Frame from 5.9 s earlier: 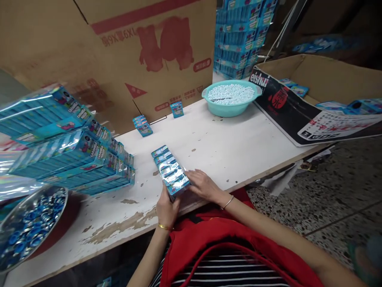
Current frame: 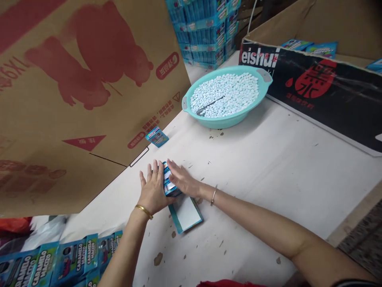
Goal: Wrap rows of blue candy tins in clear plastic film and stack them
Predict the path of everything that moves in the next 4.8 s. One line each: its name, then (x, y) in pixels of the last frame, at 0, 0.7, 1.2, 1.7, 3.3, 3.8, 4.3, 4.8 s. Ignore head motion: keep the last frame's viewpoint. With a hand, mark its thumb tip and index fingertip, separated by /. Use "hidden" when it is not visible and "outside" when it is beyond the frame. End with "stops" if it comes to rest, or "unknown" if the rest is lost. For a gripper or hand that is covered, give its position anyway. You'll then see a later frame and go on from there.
bunch of three blue candy tins: (170, 179) (171, 180) (152, 164) stops
blue candy tin: (157, 137) (157, 137) (158, 137) (155, 184) hidden (143, 178) stops
teal basin of white candies: (226, 96) (226, 96) (226, 96) (226, 96) (226, 96) (208, 106) (220, 147) (224, 143)
narrow metal scoop: (209, 105) (209, 105) (209, 105) (209, 105) (209, 105) (209, 105) (209, 105) (216, 144)
blue candy tin: hidden hidden hidden hidden hidden outside outside (328, 103)
left hand: (175, 197)/(162, 162) (176, 197)/(160, 163) (159, 138)/(152, 127) (160, 191)/(154, 177) (211, 160)/(212, 139) (229, 127)/(228, 129) (206, 160)/(205, 154) (205, 143)/(210, 146)
right hand: (170, 175)/(169, 159) (175, 212)/(180, 169) (177, 208)/(183, 169) (154, 223)/(163, 154) outside outside unknown

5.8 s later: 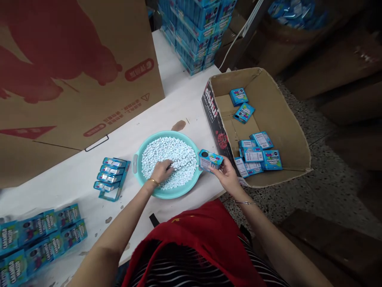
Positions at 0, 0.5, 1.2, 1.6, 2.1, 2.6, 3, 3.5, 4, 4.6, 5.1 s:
narrow metal scoop: (174, 166) (170, 171) (169, 174) (146, 155) (174, 165) (171, 168) (175, 174) (166, 169) (171, 169) (172, 176) (165, 165)
blue candy tin: (211, 161) (194, 166) (187, 170) (187, 166) (201, 160) (193, 165) (186, 169) (197, 164) (200, 166) (184, 173) (196, 166)
left hand: (173, 168)/(174, 165) (162, 174)/(160, 169) (155, 174)/(158, 177) (141, 160)/(140, 161) (174, 166)/(175, 163) (161, 172)/(161, 167) (159, 173)/(161, 178) (166, 172)/(166, 171) (162, 173)/(162, 169) (158, 175)/(160, 179) (162, 169)/(162, 168)
right hand: (211, 168)/(214, 158) (204, 172)/(197, 162) (197, 175)/(189, 166) (196, 172)/(190, 163) (202, 168)/(205, 158) (204, 172)/(197, 162) (195, 175)/(189, 166) (204, 171)/(200, 160) (208, 173)/(203, 162) (194, 178)/(186, 168) (200, 174)/(201, 162)

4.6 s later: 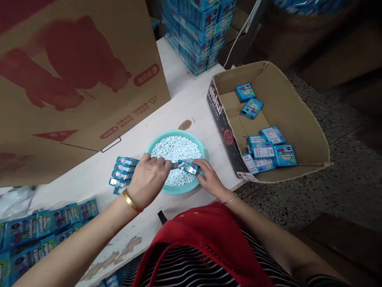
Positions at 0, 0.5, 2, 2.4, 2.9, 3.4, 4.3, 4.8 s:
narrow metal scoop: (175, 165) (172, 163) (173, 168) (170, 163) (164, 118) (150, 134) (178, 158) (177, 160)
blue candy tin: (189, 167) (201, 161) (188, 169) (183, 171) (164, 124) (145, 135) (146, 139) (146, 139)
blue candy tin: (263, 151) (263, 151) (263, 151) (263, 151) (263, 151) (262, 147) (213, 164) (201, 160)
left hand: (164, 167)/(166, 172) (169, 166)/(170, 165) (160, 171)/(161, 175) (177, 170)/(170, 181) (165, 130)/(155, 126) (147, 140)/(144, 135) (180, 160)/(181, 157) (170, 166)/(170, 161)
right hand: (199, 173)/(191, 163) (206, 168)/(205, 157) (196, 175)/(192, 166) (189, 178)/(186, 169) (207, 135)/(216, 119) (258, 156)/(257, 140) (212, 166)/(214, 159) (204, 166)/(201, 157)

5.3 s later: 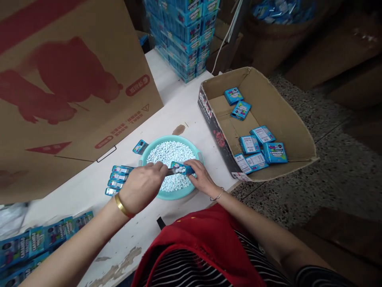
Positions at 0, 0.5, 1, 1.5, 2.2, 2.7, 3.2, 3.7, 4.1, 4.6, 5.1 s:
narrow metal scoop: (171, 171) (166, 174) (180, 169) (171, 171) (165, 166) (176, 167) (171, 170) (155, 167) (178, 171) (170, 169) (171, 174)
blue candy tin: (182, 168) (196, 156) (201, 154) (182, 167) (196, 159) (202, 158) (182, 167) (189, 163) (205, 159) (191, 164) (178, 171)
left hand: (161, 174)/(162, 177) (162, 178)/(162, 177) (172, 175)/(173, 171) (162, 176)/(162, 173) (162, 170)/(163, 169) (168, 171)/(170, 168) (162, 174)/(164, 170) (148, 171)/(148, 171) (177, 173)/(180, 170) (163, 176)/(165, 171) (155, 179)/(159, 181)
right hand: (190, 174)/(183, 165) (195, 162)/(199, 154) (202, 161)/(206, 152) (192, 172)/(184, 164) (199, 165)/(199, 155) (205, 165)/(206, 155) (192, 172)/(184, 163) (197, 169)/(192, 159) (208, 165)/(209, 156) (199, 171)/(194, 161) (188, 176)/(181, 167)

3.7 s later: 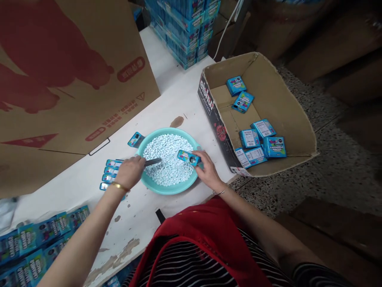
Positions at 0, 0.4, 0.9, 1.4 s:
narrow metal scoop: (152, 162) (176, 165) (169, 165) (171, 172)
blue candy tin: (189, 158) (206, 154) (190, 159) (177, 166)
left hand: (144, 166)/(144, 166) (175, 168)/(178, 164) (161, 173)/(163, 166) (153, 177)/(157, 179)
right hand: (196, 165)/(192, 154) (208, 161)/(209, 151) (199, 166)/(194, 156) (187, 171)/(180, 162)

